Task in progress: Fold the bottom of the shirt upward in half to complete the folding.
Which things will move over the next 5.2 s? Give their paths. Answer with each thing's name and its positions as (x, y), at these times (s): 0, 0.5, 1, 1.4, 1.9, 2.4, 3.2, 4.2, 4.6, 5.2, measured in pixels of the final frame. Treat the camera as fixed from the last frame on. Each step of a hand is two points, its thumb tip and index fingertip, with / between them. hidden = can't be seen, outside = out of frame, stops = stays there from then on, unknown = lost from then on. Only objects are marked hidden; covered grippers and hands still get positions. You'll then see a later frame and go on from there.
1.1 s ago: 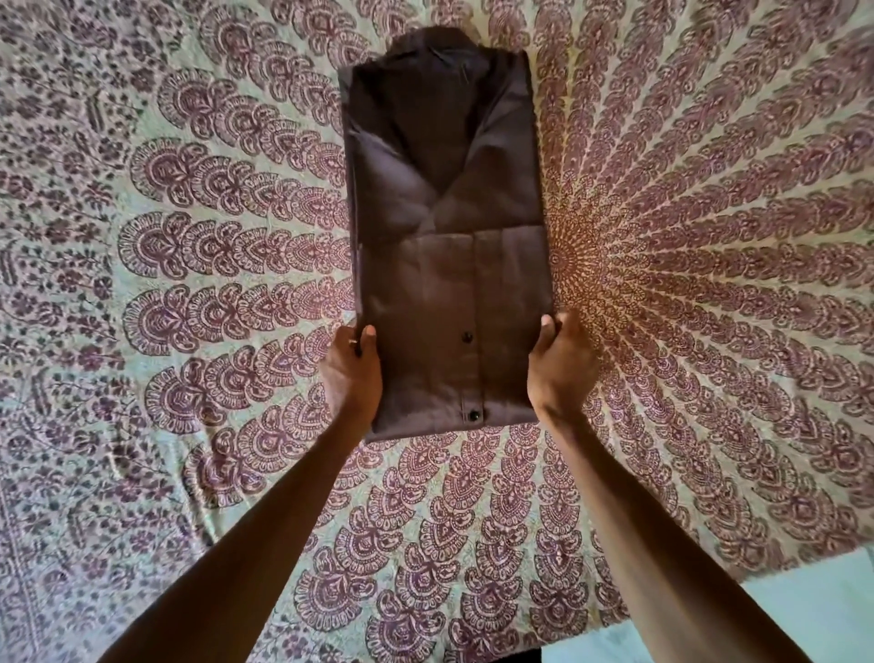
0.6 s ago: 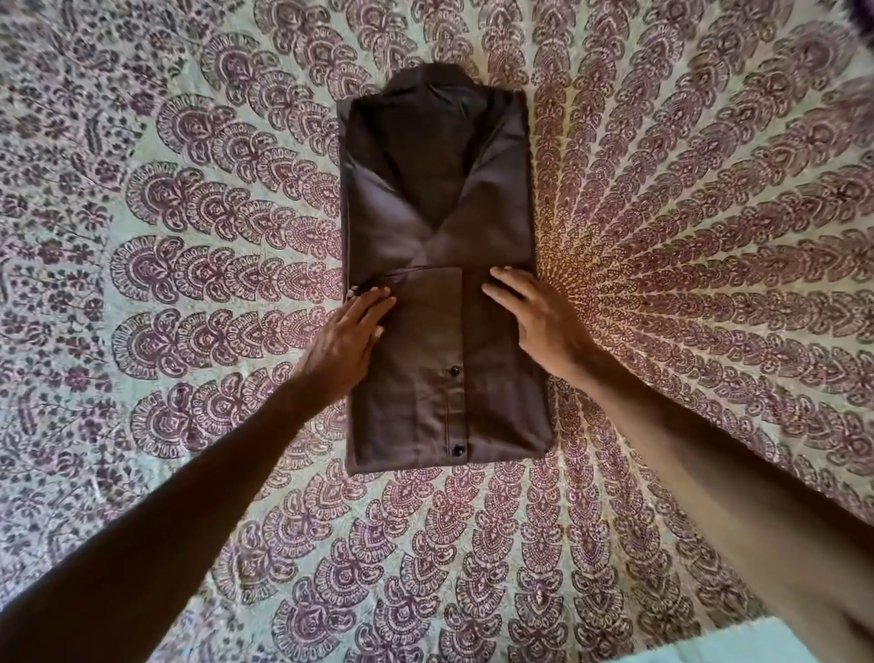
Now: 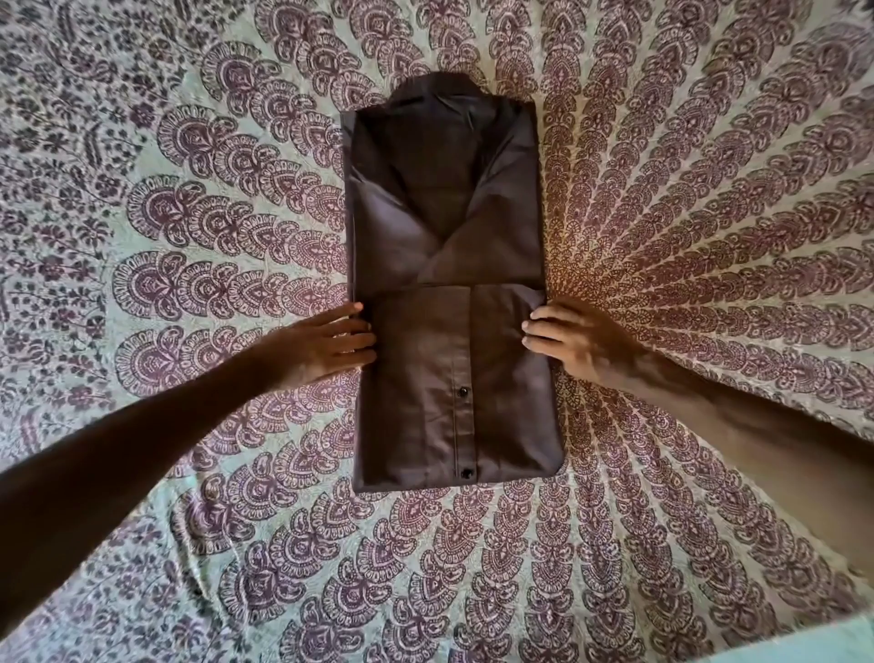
dark brown button-up shirt: (449, 287) (447, 152) (448, 167) (446, 189) (443, 191) (444, 186) (445, 191) (454, 316) (448, 329) (421, 333)
left hand: (355, 359)/(373, 350) (350, 181)/(355, 198) (346, 198)/(355, 215) (347, 240)/(357, 261) (348, 243)/(355, 257) (431, 193)/(405, 146) (366, 164)/(353, 186) (323, 318)/(349, 324) (371, 330)/(348, 333) (326, 357)/(318, 368)
right hand: (555, 335)/(527, 337) (526, 185)/(526, 210) (546, 186)/(544, 210) (544, 225)/(540, 246) (541, 221)/(546, 222) (472, 190)/(494, 149) (504, 176)/(512, 175) (366, 376)/(371, 342) (524, 282)/(557, 271) (542, 359)/(540, 365)

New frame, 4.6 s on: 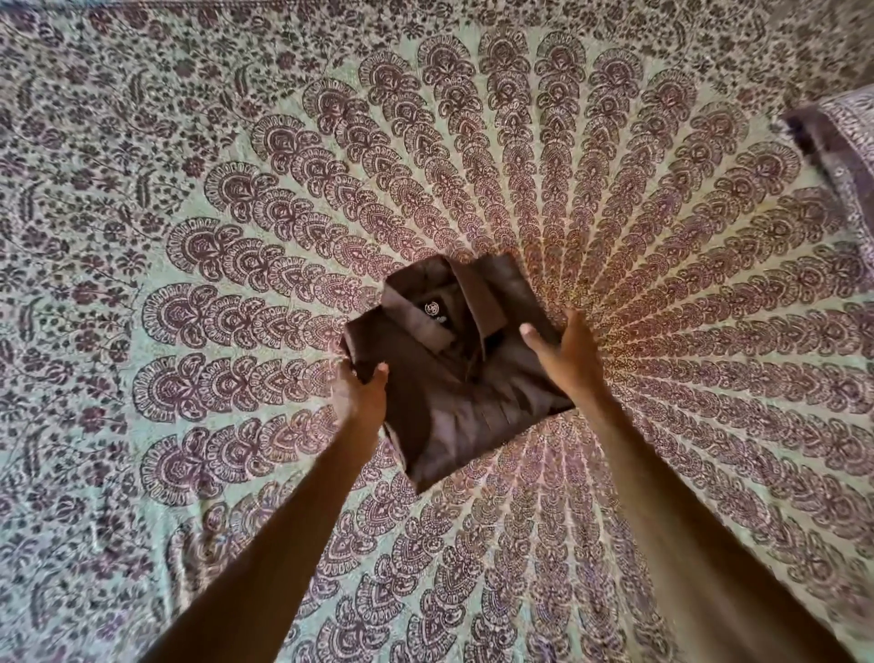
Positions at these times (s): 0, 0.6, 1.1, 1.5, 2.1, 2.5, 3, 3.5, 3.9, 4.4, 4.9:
dark brown button-up shirt: (457, 366) (435, 369) (435, 369) (433, 368) (431, 365) (433, 367) (346, 572) outside outside outside outside
left hand: (388, 364)/(364, 367) (345, 387)/(335, 398) (346, 317)/(337, 324) (338, 316)/(342, 339) (329, 314)/(319, 331) (352, 346)/(342, 358) (242, 531)/(259, 524) outside outside outside outside
right hand: (527, 328)/(555, 320) (544, 397)/(541, 403) (509, 299)/(516, 307) (511, 303)/(511, 322) (514, 293)/(525, 312) (490, 328)/(489, 350) (430, 534)/(423, 549) outside outside outside outside

